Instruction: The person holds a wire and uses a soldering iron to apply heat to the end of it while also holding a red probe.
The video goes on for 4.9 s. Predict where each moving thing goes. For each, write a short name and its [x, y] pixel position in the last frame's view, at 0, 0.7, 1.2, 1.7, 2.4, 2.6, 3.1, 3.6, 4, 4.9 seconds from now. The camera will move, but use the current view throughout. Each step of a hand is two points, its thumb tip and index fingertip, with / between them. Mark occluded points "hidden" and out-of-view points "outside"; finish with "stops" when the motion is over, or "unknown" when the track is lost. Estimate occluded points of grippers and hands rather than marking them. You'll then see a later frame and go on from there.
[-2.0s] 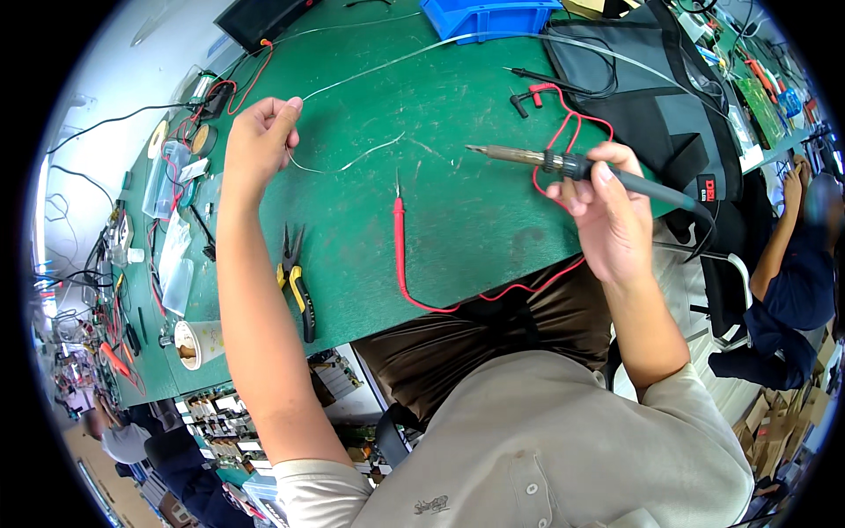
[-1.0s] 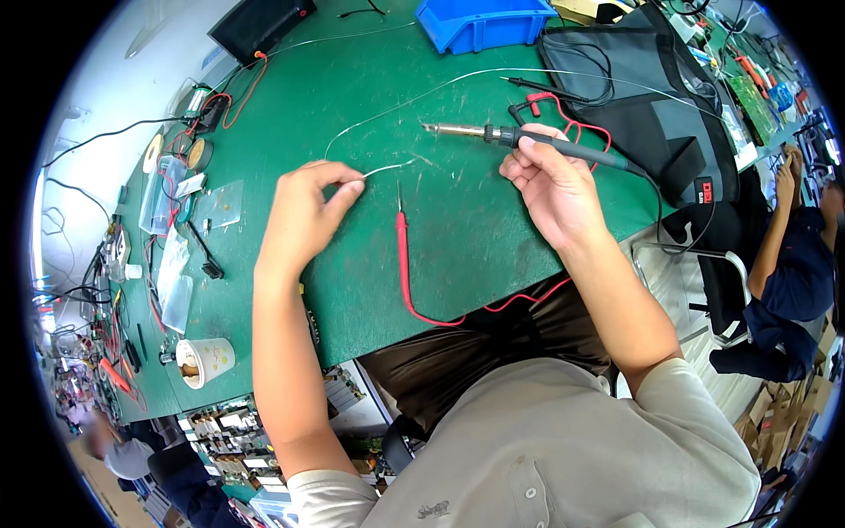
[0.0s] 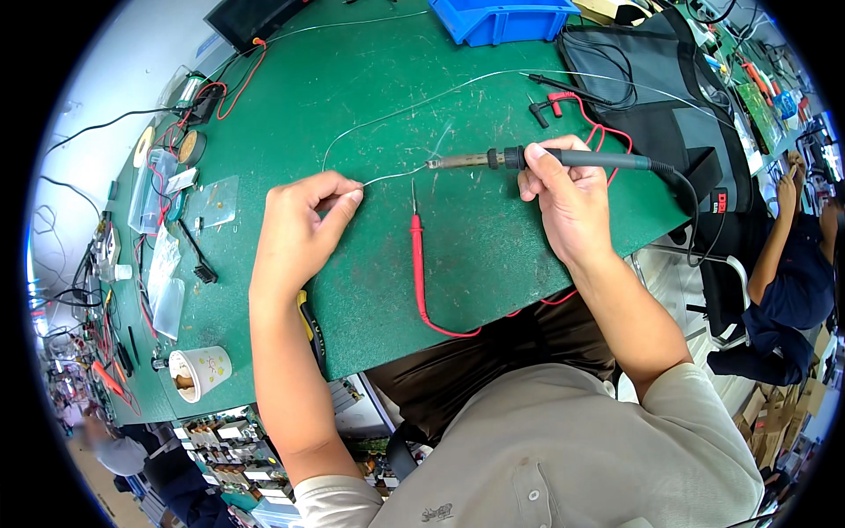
grey soldering iron: [528, 157] [528, 157] [527, 158] [524, 160] [521, 161] [525, 160] [539, 157] [538, 172] [527, 196] [517, 201]
long silver solder wire: [458, 87] [459, 86] [460, 87] [461, 88] [462, 86] [463, 83] [443, 72] stops
red test probe: [417, 260] [417, 260] [417, 260] [417, 260] [417, 260] [417, 260] [417, 260] [408, 258] [410, 275] [413, 274]
left hand: [355, 193]/[352, 192] [356, 194]/[355, 191] [357, 194]/[353, 192] [358, 193]/[358, 190] [362, 194]/[358, 191] [357, 188]/[354, 183] [355, 242]/[333, 225] [407, 274]/[399, 267] [404, 296]/[400, 285] [407, 299]/[401, 288]
right hand: [534, 148]/[541, 152] [535, 148]/[539, 154] [533, 150]/[537, 156] [530, 151]/[534, 157] [523, 152]/[528, 158] [530, 150]/[534, 156] [545, 149]/[548, 154] [543, 165]/[541, 166] [528, 190]/[527, 187] [511, 198]/[518, 195]

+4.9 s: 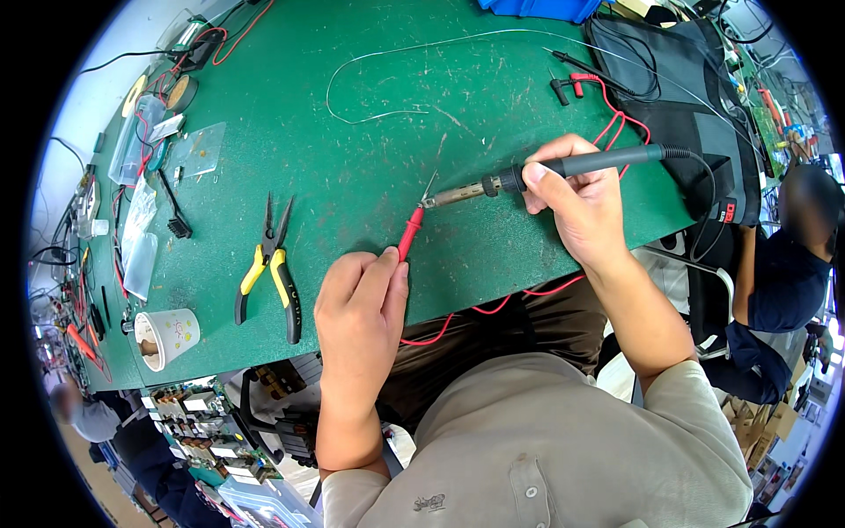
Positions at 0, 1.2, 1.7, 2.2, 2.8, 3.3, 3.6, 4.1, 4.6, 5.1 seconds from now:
red test probe: [407, 242] [406, 242] [406, 242] [404, 242] [406, 243] [406, 244] [405, 243] [406, 244] [397, 252] [395, 257]

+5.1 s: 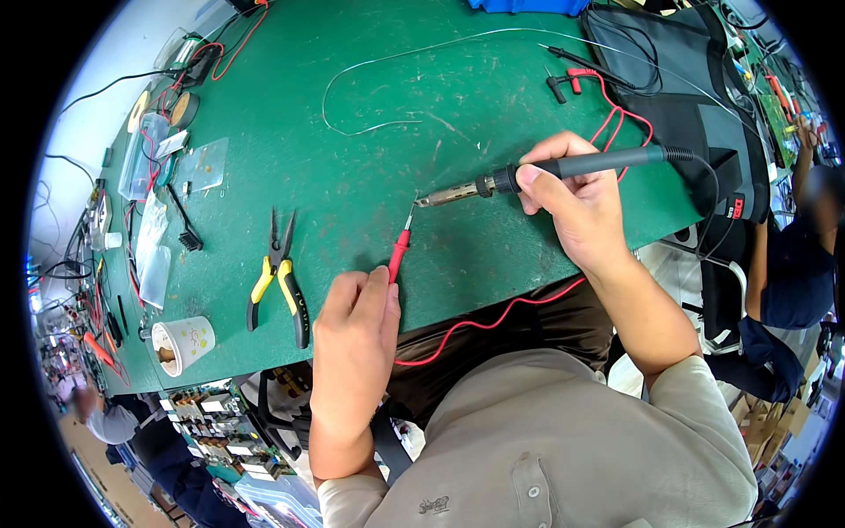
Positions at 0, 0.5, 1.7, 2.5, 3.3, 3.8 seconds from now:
grey soldering iron: [527, 176] [519, 182] [515, 189] stops
right hand: [522, 172]/[529, 168] [507, 183]/[514, 174] [505, 196]/[513, 180] [501, 200]/[511, 188] stops

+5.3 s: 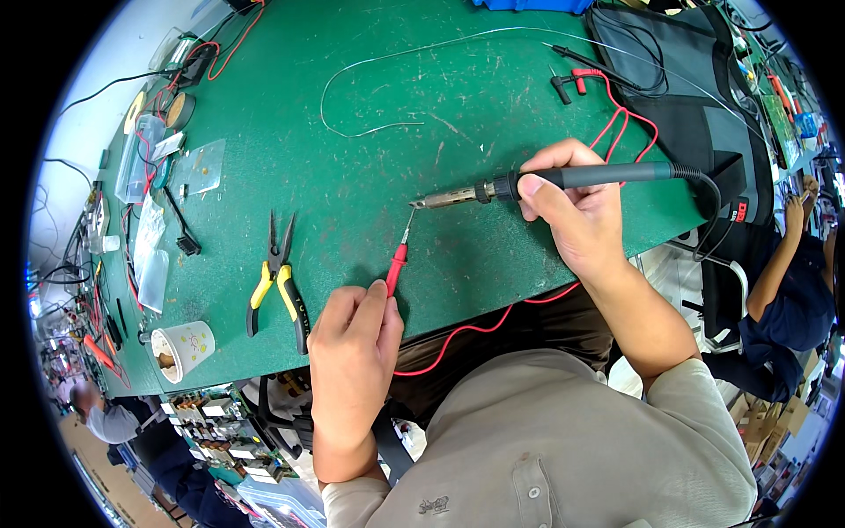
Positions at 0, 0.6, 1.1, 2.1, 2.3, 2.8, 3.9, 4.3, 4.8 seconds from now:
grey soldering iron: [529, 183] [541, 165] [542, 164] [539, 165] [540, 165] hidden hidden [543, 164] [547, 162]
red test probe: hidden [389, 280] [388, 266] [387, 269] [390, 271] [393, 274] [368, 280] [384, 276] [386, 274]
right hand: [522, 180]/[529, 172] [555, 161]/[555, 155] stops

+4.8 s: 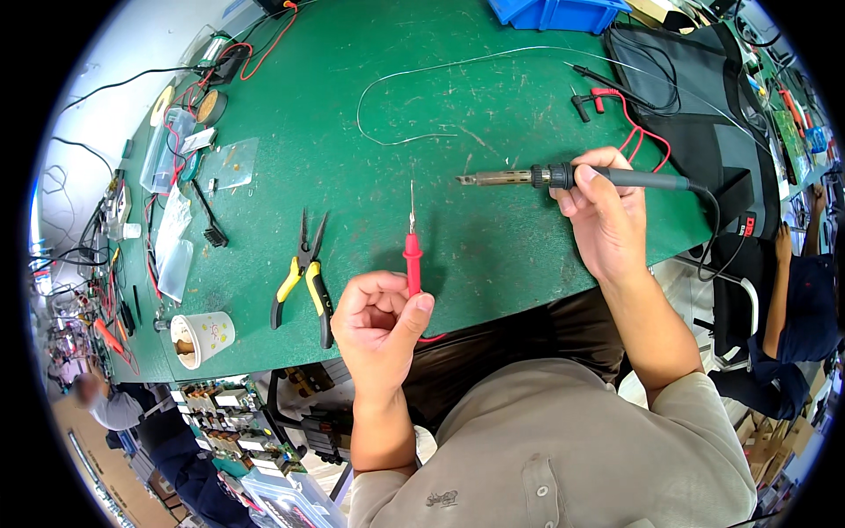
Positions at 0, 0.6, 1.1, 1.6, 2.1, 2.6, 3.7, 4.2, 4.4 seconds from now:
grey soldering iron: [568, 176] [567, 176] [567, 176] [569, 170] [573, 174] [568, 188] [567, 208] [573, 207] [574, 203]
red test probe: [413, 275] [414, 274] [383, 276] [278, 334] [413, 242] [421, 251] [424, 257] stops
left hand: [425, 293]/[401, 283] [424, 293]/[401, 281] [394, 295]/[386, 274] [289, 352]/[291, 321] [404, 260]/[397, 247] [414, 267]/[406, 255] [417, 279]/[411, 262] stops
right hand: [583, 168]/[584, 168] [583, 168]/[583, 169] [583, 167]/[583, 168] [585, 159]/[584, 162] [583, 167]/[581, 167] [566, 180]/[572, 178] [567, 203]/[574, 195] [572, 201]/[580, 196] [577, 198]/[583, 194]

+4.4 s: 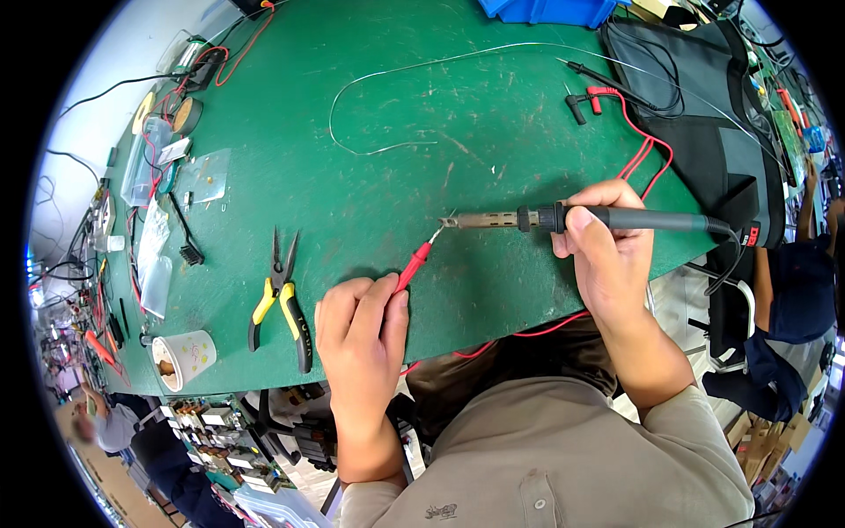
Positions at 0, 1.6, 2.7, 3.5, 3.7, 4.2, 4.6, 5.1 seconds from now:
grey soldering iron: [568, 218] [557, 224] [551, 227] [549, 231] [555, 229] [560, 221] stops
right hand: [571, 213]/[578, 208] [543, 219]/[552, 214] [537, 227]/[547, 220] [535, 230]/[545, 224] [542, 224]/[551, 218] [549, 218]/[560, 209] [558, 213]/[566, 209] [560, 214]/[569, 209]

